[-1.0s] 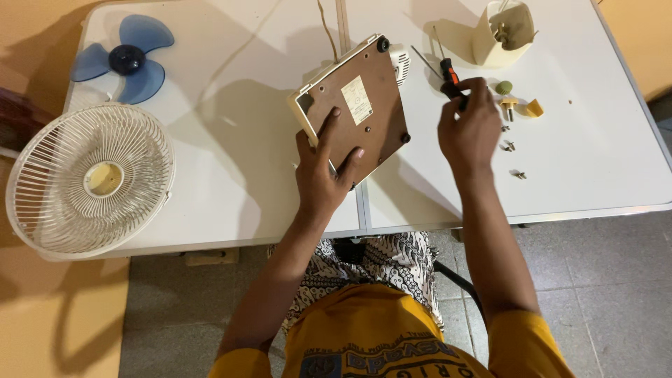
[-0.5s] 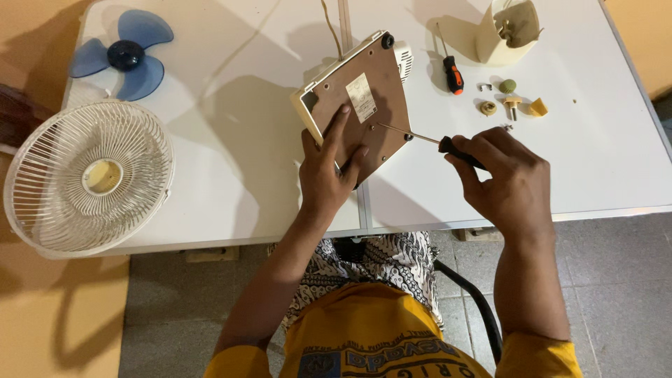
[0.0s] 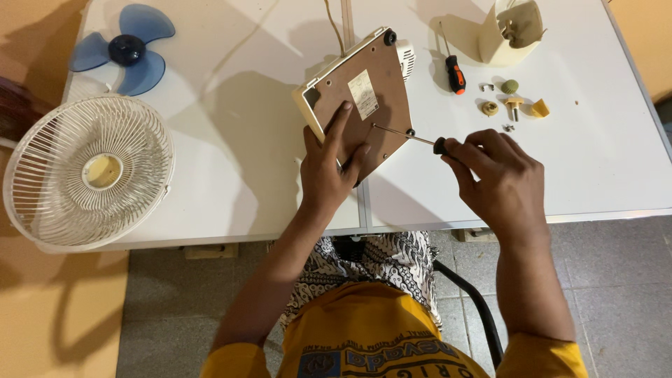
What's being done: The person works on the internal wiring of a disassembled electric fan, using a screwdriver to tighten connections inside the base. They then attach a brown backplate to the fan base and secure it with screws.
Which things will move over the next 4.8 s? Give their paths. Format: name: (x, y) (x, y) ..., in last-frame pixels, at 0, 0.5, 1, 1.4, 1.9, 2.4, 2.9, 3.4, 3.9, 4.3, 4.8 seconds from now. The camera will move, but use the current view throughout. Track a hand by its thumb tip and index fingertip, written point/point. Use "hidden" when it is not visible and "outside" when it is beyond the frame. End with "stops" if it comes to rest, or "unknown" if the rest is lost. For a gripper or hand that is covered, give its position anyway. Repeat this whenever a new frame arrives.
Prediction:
right hand: (448, 151)/(449, 146) (441, 149)/(451, 156) (452, 153)/(460, 140) (448, 155)/(457, 140) (455, 161)/(463, 142) (448, 160)/(460, 140) (451, 145)/(453, 162) (450, 160)/(450, 145) (439, 160)/(440, 157) (441, 155)/(447, 149) (447, 159)/(453, 140)

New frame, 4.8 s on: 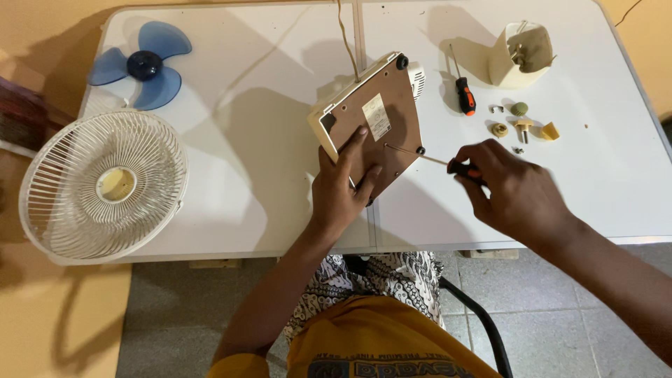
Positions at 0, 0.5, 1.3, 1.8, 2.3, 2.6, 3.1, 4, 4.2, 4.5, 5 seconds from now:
fan base with brown backplate: (374, 127) (374, 125) (372, 125) (372, 128) (369, 127) (369, 126) (356, 125) (363, 118) stops
black and orange screwdriver: (445, 164) (442, 169) (441, 167) (441, 165) (441, 167) (441, 171) (465, 129) (456, 96) stops
left hand: (379, 168)/(361, 129) (379, 167)/(365, 130) (379, 167)/(362, 131) (377, 170)/(363, 133) (379, 169)/(363, 133) (377, 169)/(359, 132) (361, 163)/(342, 128) (443, 201)/(452, 182) (498, 207)/(505, 193) (536, 203)/(539, 186) (540, 195)/(536, 189)
right hand: (459, 180)/(465, 162) (457, 183)/(460, 177) (450, 164)/(452, 177) (455, 176)/(458, 162) (448, 173)/(461, 176) (463, 178)/(456, 177) (468, 152)/(472, 135) (488, 147)/(494, 134) (561, 181)/(545, 169) (566, 199)/(560, 190) (554, 202)/(555, 194)

